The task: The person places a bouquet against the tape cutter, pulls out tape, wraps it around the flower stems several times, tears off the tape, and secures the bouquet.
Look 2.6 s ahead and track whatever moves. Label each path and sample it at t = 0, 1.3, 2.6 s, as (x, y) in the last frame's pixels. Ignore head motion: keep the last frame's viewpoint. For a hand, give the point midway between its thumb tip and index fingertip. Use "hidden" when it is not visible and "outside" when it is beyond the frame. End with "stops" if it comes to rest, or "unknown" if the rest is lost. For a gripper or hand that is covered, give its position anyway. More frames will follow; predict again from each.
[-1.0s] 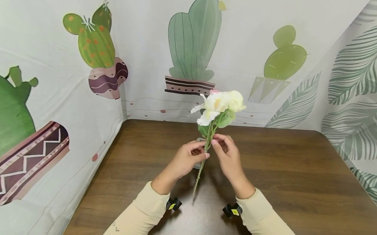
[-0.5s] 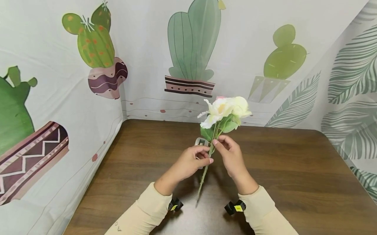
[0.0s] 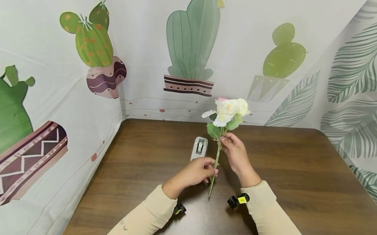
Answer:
bouquet of white and pink flowers: (224, 125) (217, 142) (218, 143)
left hand: (213, 170) (207, 182) (208, 182)
right hand: (216, 137) (212, 152) (214, 152)

